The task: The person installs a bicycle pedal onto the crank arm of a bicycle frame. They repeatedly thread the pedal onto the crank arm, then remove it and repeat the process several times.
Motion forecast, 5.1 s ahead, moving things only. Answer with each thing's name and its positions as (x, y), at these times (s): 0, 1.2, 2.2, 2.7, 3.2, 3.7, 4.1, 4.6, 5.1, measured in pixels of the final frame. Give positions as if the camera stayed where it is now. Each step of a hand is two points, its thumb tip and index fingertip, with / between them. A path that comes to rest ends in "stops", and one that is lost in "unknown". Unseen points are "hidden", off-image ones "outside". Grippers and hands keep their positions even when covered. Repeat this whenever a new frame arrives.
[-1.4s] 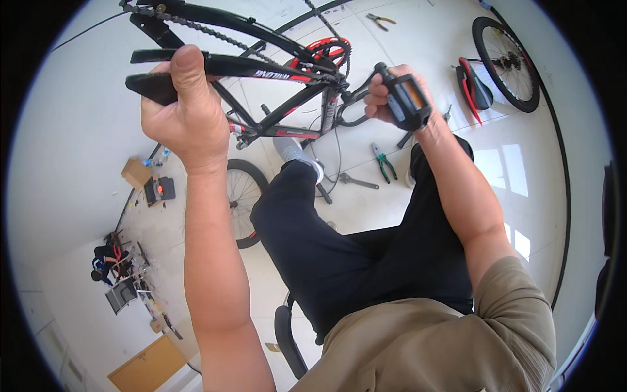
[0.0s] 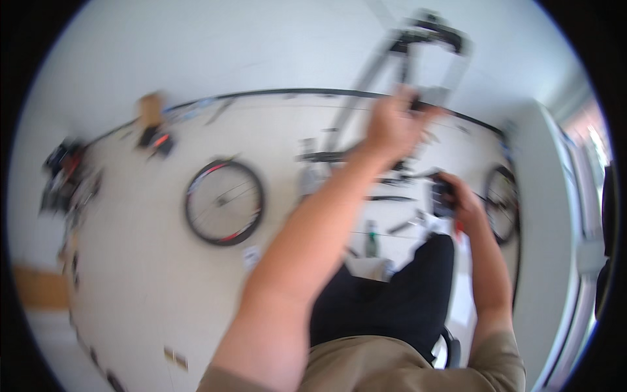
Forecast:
black and red bicycle frame: (377, 108) (372, 122) (428, 135) (428, 141) (426, 139) (416, 135) (374, 145) (379, 142) (395, 134)
black bicycle pedal with orange reflector: (443, 198) (456, 206) (414, 198) (445, 201) (442, 197) (406, 197) (429, 204) (464, 205) (434, 201)
left hand: (442, 112)/(424, 109) (455, 121)/(428, 109) (441, 111)/(418, 112) (443, 110)/(416, 112) (440, 109)/(413, 111) (439, 109)/(420, 111) (471, 129)/(434, 117) (472, 126)/(438, 116) (468, 124)/(445, 111)
right hand: (441, 174)/(437, 179) (457, 184)/(457, 189) (418, 174)/(407, 176) (448, 186)/(446, 191) (445, 174)/(433, 180) (412, 173)/(394, 172) (433, 179)/(423, 182) (464, 185)/(462, 191) (437, 175)/(427, 183)

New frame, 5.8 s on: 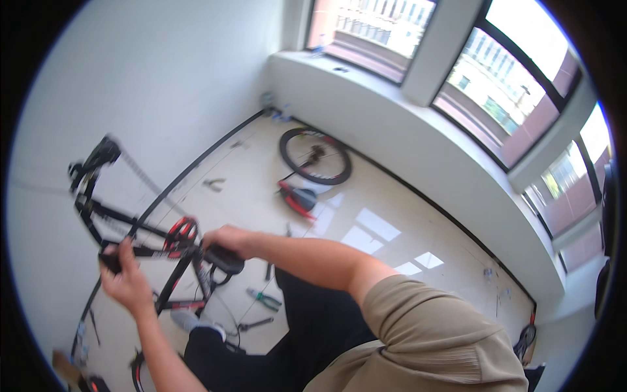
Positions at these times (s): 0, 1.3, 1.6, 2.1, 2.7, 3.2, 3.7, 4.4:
black bicycle pedal with orange reflector: (224, 260) (220, 262) (226, 254) (251, 238) (225, 257) (233, 253) (252, 232) (223, 260)
left hand: (121, 241)/(120, 248) (121, 238)/(124, 249) (121, 239)/(123, 251) (122, 238)/(125, 250) (131, 230)/(128, 245) (134, 227)/(130, 243) stops
right hand: (204, 244)/(208, 252) (202, 245)/(198, 259) (207, 239)/(206, 248) (236, 224)/(243, 226) (211, 240)/(206, 255) (212, 239)/(214, 248) (234, 217)/(240, 224) (208, 243)/(205, 256)

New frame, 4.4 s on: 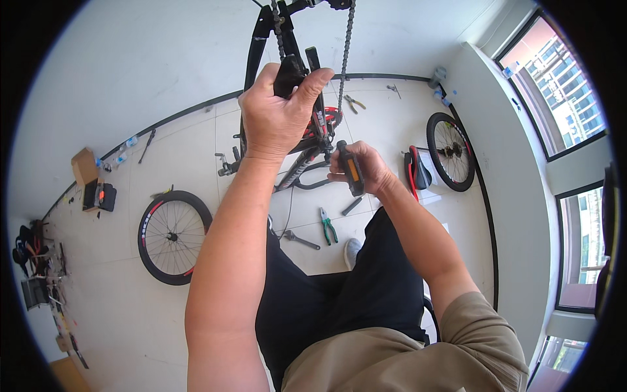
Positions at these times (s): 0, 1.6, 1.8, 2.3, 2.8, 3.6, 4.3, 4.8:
black and red bicycle frame: (313, 118) (272, 114) (263, 133) (261, 134) (259, 134) (257, 134) (291, 144) (314, 127)
black bicycle pedal with orange reflector: (352, 171) (371, 165) (370, 166) (377, 163) (397, 165) (352, 171) (372, 169) (386, 168)
left hand: (333, 76)/(307, 83) (339, 74)/(312, 73) (353, 75)/(315, 75) (354, 75)/(315, 76) (350, 75)/(313, 80) (354, 75)/(311, 80) (342, 81)/(308, 83) (332, 83)/(304, 87)
right hand: (350, 145)/(338, 154) (368, 140)/(357, 147) (363, 142)/(350, 149) (368, 138)/(359, 147) (390, 143)/(390, 151) (349, 145)/(335, 151) (365, 145)/(363, 154) (377, 145)/(375, 153)

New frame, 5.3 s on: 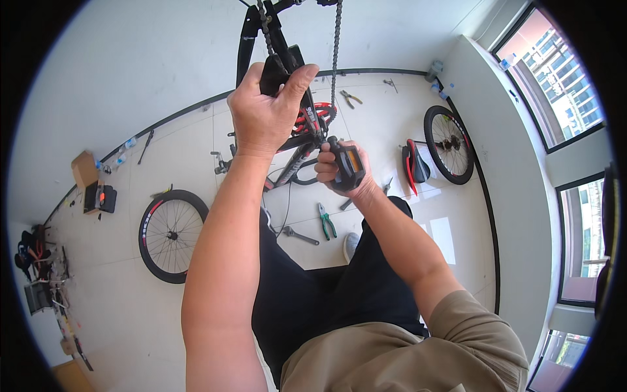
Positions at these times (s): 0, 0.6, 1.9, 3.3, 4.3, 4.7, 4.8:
black bicycle pedal with orange reflector: (347, 165) (359, 164) (341, 165) (339, 166) (368, 160) (339, 165) (330, 169)
right hand: (341, 143)/(330, 148) (351, 138)/(345, 146) (338, 139)/(325, 148) (336, 142)/(321, 149) (365, 136)/(354, 145) (337, 142)/(320, 150) (328, 145)/(313, 153)

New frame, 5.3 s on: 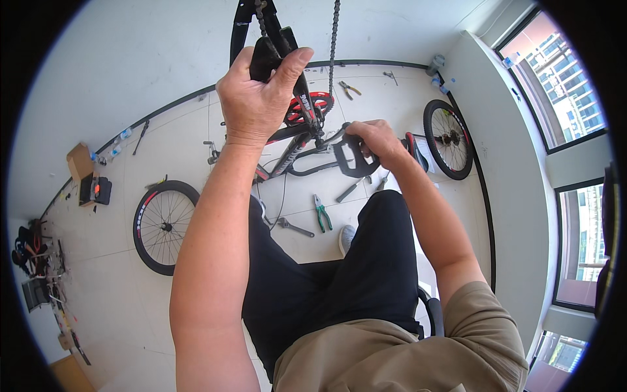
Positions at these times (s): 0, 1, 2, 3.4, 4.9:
black and red bicycle frame: (304, 101) (310, 93) (306, 95) (291, 93) (278, 97)
black bicycle pedal with orange reflector: (356, 155) (360, 154) (326, 157) (312, 161) (350, 148)
left hand: (312, 56)/(287, 62) (308, 52)/(284, 64) (269, 50)/(255, 66) (251, 48)/(242, 63) (226, 36)/(222, 53)
right hand: (350, 129)/(349, 139) (361, 128)/(346, 134) (329, 129)/(312, 136) (313, 130)/(296, 140) (352, 123)/(352, 133)

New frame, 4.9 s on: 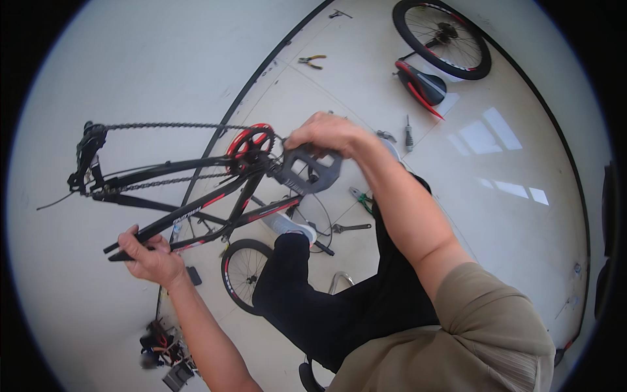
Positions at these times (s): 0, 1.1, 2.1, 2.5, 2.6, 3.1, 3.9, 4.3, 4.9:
black and red bicycle frame: (201, 199) (201, 199) (194, 200) (190, 207) (188, 207) (196, 201) (194, 201) (199, 198) (192, 201)
black bicycle pedal with orange reflector: (310, 170) (351, 149) (294, 183) (309, 169) (317, 162) (348, 144) (333, 149) (298, 178) (285, 192)
right hand: (290, 144)/(302, 150) (331, 135)/(339, 136) (278, 154)/(263, 174) (288, 142)/(285, 159) (295, 137)/(292, 150) (327, 127)/(337, 131) (308, 127)/(311, 133) (288, 153)/(280, 152) (270, 164)/(256, 184)

